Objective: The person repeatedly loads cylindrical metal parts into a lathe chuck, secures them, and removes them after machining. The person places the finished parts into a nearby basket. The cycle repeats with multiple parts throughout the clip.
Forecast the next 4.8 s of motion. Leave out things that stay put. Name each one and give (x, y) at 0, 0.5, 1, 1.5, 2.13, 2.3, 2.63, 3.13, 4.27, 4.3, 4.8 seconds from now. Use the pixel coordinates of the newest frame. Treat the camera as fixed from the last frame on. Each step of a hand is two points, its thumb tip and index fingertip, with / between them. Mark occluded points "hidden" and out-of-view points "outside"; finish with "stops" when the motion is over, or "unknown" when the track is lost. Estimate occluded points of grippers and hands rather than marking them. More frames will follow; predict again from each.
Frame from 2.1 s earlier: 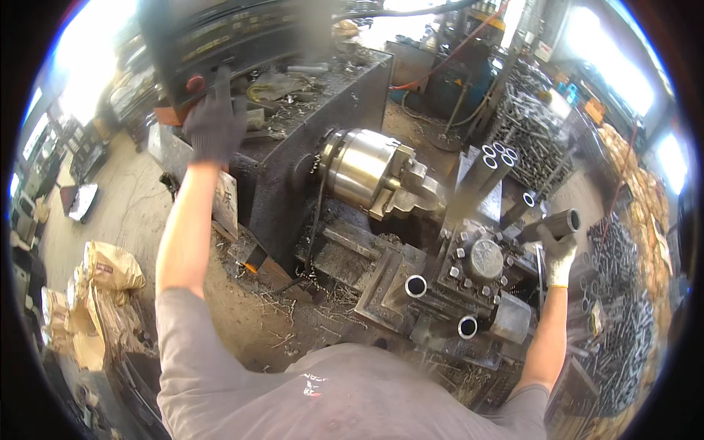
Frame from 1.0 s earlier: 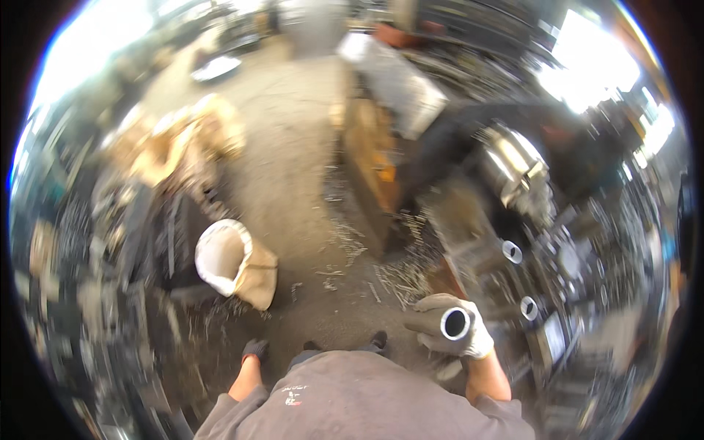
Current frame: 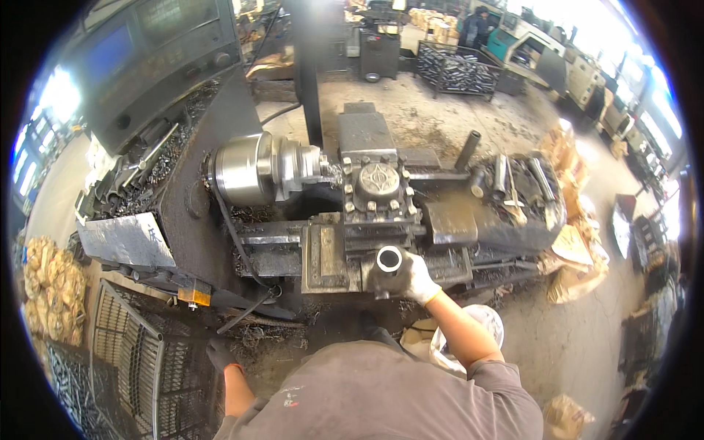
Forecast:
steel tube: (386, 269) (387, 266) (387, 266) (387, 266) (387, 266) (387, 266) (387, 266) (387, 266) (387, 266) (387, 266) (346, 146)
steel tube: (316, 176) (316, 176) (316, 176) (316, 176) (316, 176) (316, 176) (316, 176) (329, 162) hidden hidden hidden
tangle of metal shavings: (333, 174) (333, 174) (332, 179) (328, 153) (431, 83) (433, 84) (438, 86) hidden hidden hidden hidden
left hand: (213, 337)/(212, 339) (191, 319)/(194, 317) (254, 326)/(255, 328) (266, 276)/(259, 268) (267, 182)/(249, 156) (265, 175)/(253, 136) (285, 167)/(283, 134) (331, 173)/(329, 152) (326, 169)/(329, 146) (326, 169)/(329, 145) (249, 282)/(249, 280)
right hand: (375, 277)/(383, 256) (390, 167)/(382, 143) (343, 175)/(330, 176) (342, 153)/(339, 147) (405, 103)/(406, 92) (412, 161)/(407, 154) (399, 138)/(398, 140) (337, 182)/(339, 184) (457, 282)/(464, 262) (436, 283)/(440, 254) (386, 155)/(378, 140)

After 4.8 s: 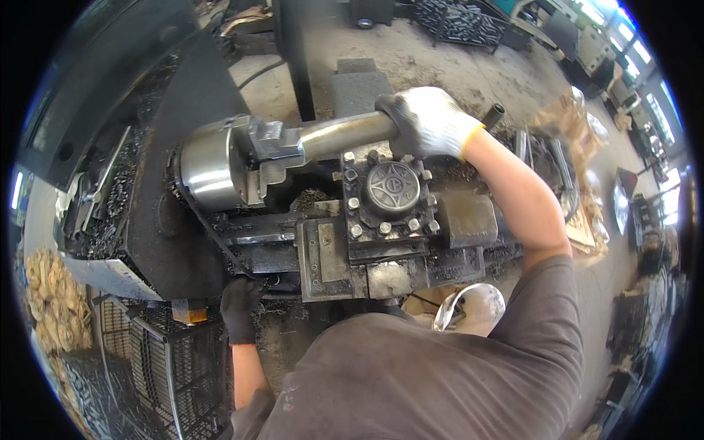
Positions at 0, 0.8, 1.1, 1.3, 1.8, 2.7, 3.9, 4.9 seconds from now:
steel tube: (347, 133) (288, 154) (284, 157) (284, 157) (284, 157) hidden hidden hidden
left hand: (243, 288)/(244, 283) (196, 321)/(199, 319) (177, 304)/(159, 303) (160, 170)/(132, 148) (226, 164)/(206, 143) (404, 412)/(407, 409) outside outside
right hand: (400, 143)/(389, 122) (325, 149)/(302, 116) (512, 170)/(523, 154) (511, 244)/(518, 238) (447, 236)/(450, 231) (253, 333)/(255, 330) (273, 393)/(271, 393) (189, 386)/(199, 384)

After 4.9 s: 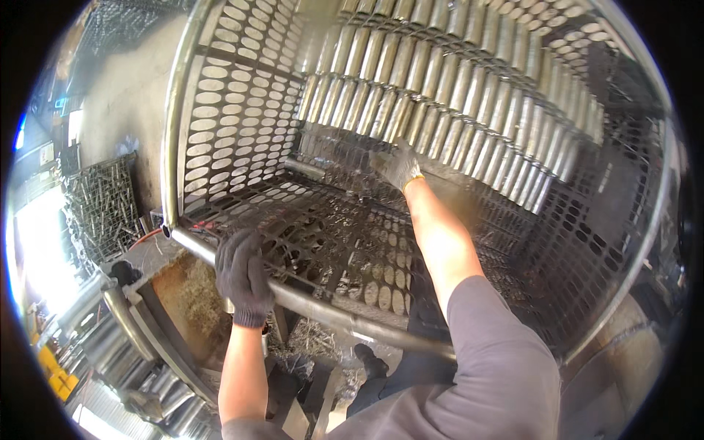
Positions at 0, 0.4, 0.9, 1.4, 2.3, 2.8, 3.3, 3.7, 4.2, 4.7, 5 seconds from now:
steel tube: outside outside outside outside outside outside outside outside (228, 429) (217, 422) hidden
steel tube: (396, 119) (393, 119) (384, 141) outside outside outside stops
steel tube: (415, 124) (410, 123) (402, 132) (284, 413) outside (197, 433) stops
left hand: (253, 255)/(257, 237) (261, 258)/(263, 246) (263, 251)/(265, 238) outside/(289, 420) outside outside outside outside outside outside outside
right hand: (398, 139)/(394, 148) (418, 135)/(406, 131) (413, 145)/(410, 139) (304, 422)/(291, 405) outside (196, 435)/(188, 430) outside/(225, 438) (221, 439)/(218, 436) (222, 417)/(226, 414) (213, 411)/(206, 407) (208, 413)/(205, 408)

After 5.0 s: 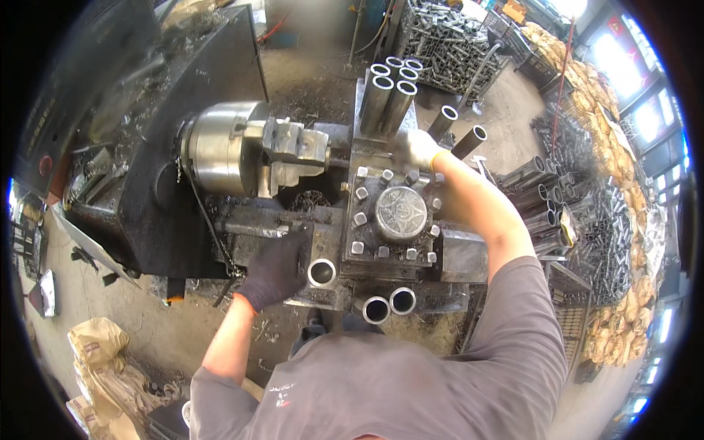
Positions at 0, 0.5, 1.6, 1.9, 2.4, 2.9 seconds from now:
steel tube: hidden hidden (398, 169) (393, 157) (485, 152) (532, 296)
steel tube: (321, 273) (303, 204) (297, 160) (305, 156) stops
left hand: (304, 271)/(308, 238) (331, 226)/(323, 212) (165, 303)/(173, 311) (165, 301)/(175, 304) (89, 142)/(71, 128) (205, 286)/(198, 275)
right hand: (405, 157)/(400, 149) (344, 152)/(336, 132) (338, 160)/(323, 152) (403, 173)/(403, 166) (482, 147)/(491, 141) (530, 276)/(531, 247)

